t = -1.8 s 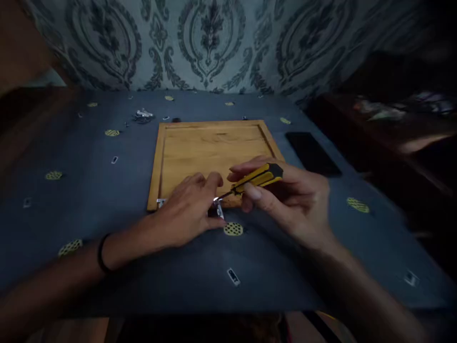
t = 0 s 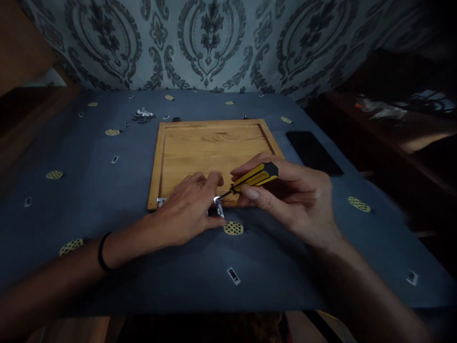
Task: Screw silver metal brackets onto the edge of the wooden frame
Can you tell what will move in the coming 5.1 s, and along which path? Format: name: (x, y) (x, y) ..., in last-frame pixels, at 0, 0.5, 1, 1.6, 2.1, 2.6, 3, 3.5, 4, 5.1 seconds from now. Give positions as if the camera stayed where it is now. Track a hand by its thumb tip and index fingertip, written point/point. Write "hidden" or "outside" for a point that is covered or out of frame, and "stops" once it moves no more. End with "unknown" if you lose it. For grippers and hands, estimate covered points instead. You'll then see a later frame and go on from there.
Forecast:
yellow and black screwdriver: (250, 180) (237, 172) (236, 164) (239, 182) (239, 164) (227, 179) (241, 172) (246, 179) (239, 169) (242, 183)
left hand: (224, 221)/(224, 190) (223, 217)/(222, 193) (225, 220)/(224, 189) (227, 219)/(234, 205) (225, 221)/(232, 187) (225, 220)/(223, 193) (223, 220)/(221, 194) (225, 221)/(222, 193) (225, 220)/(225, 192) (225, 219)/(220, 195)
right hand: (230, 191)/(240, 192) (219, 176)/(231, 181) (226, 164)/(226, 167) (230, 92)/(222, 199) (234, 113)/(234, 190) (255, 62)/(249, 166) (271, 59)/(267, 166) unknown

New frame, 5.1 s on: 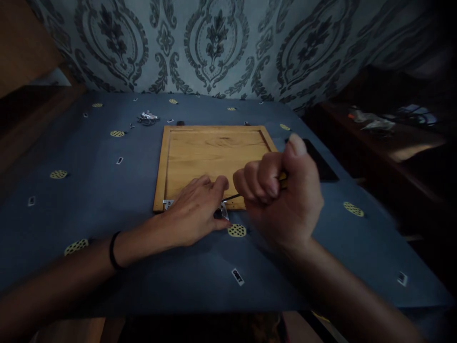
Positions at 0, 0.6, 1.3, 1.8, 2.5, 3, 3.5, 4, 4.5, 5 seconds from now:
yellow and black screwdriver: (257, 188) (256, 183) (254, 186) (250, 189) (244, 192) (243, 189) (250, 189) (253, 189) (250, 188) (255, 189)
left hand: (229, 221)/(225, 198) (228, 222)/(225, 200) (227, 223)/(226, 199) (228, 223)/(226, 197) (159, 128)/(157, 124) unknown
right hand: (295, 111)/(287, 197) (306, 106)/(275, 187) (276, 121)/(279, 188) (269, 129)/(273, 194) (259, 139)/(274, 197) (270, 132)/(272, 201) (292, 132)/(269, 200) (296, 129)/(268, 198) (296, 126)/(270, 197) (293, 126)/(276, 199)

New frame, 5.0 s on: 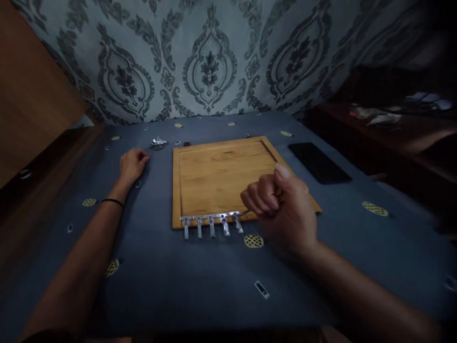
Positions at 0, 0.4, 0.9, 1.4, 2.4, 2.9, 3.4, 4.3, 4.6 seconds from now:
yellow and black screwdriver: (261, 205) (260, 202) (267, 197) hidden hidden hidden hidden hidden hidden
small metal screw: (149, 157) (147, 149) (237, 206) hidden hidden hidden hidden hidden hidden
left hand: (148, 157)/(147, 158) (150, 149)/(147, 152) (237, 207)/(234, 215) (245, 215)/(238, 219) (247, 213)/(241, 221) (245, 213)/(241, 219) (247, 214)/(242, 219) (246, 213)/(238, 221) (252, 213)/(244, 223)
right hand: (279, 156)/(281, 211) (275, 157)/(282, 211) (288, 151)/(284, 208) (291, 153)/(283, 208) (303, 155)/(294, 210) (303, 150)/(297, 210) (311, 147)/(300, 211) (306, 149)/(295, 210) (309, 148)/(296, 211)

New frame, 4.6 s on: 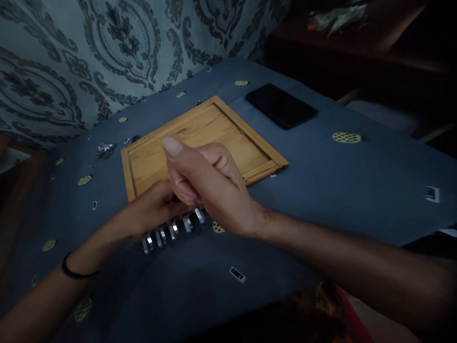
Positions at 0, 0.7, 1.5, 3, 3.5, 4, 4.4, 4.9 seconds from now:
left hand: (201, 202)/(199, 214) (198, 202)/(195, 211) (191, 247)/(196, 235) (205, 233)/(190, 204) (200, 236)/(187, 204) (194, 229)/(185, 204) (203, 222)/(192, 203) (203, 221)/(193, 197)
right hand: (145, 113)/(206, 200) (145, 110)/(210, 193) (147, 126)/(208, 188) (143, 128)/(196, 200) stops

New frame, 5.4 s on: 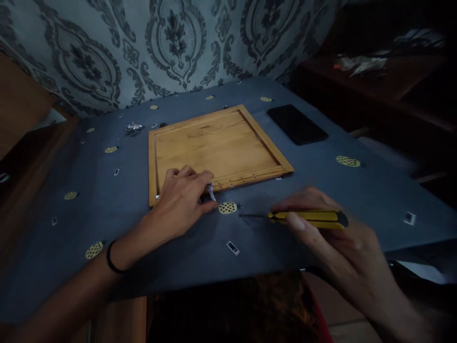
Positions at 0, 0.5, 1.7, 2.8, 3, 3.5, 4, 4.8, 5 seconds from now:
yellow and black screwdriver: (296, 218) (252, 237) (232, 157) stops
small metal screw: hidden hidden hidden hidden (226, 196) (215, 186) (218, 181) hidden hidden
left hand: (214, 200)/(212, 187) (214, 187)/(208, 182) (217, 199)/(212, 186) (210, 203)/(211, 174) (210, 203)/(211, 173) (211, 198)/(211, 167) (210, 193)/(212, 170) stops
right hand: (286, 217)/(275, 217) (239, 240)/(230, 230) (235, 165)/(228, 159) (229, 201)/(231, 209) (230, 193)/(231, 201) (219, 184)/(221, 194) (221, 180)/(218, 184) (218, 187)/(213, 192) (218, 186)/(214, 193)

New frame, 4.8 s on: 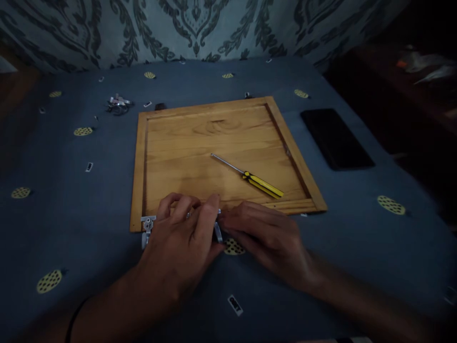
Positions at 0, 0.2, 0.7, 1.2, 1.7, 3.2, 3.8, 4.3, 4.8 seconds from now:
right hand: (227, 226)/(220, 233) (228, 224)/(220, 233) (226, 225)/(218, 231) (223, 224)/(219, 230) (221, 225)/(217, 233) (232, 226)/(208, 225) (233, 224)/(213, 226) (235, 226)/(216, 224) unknown

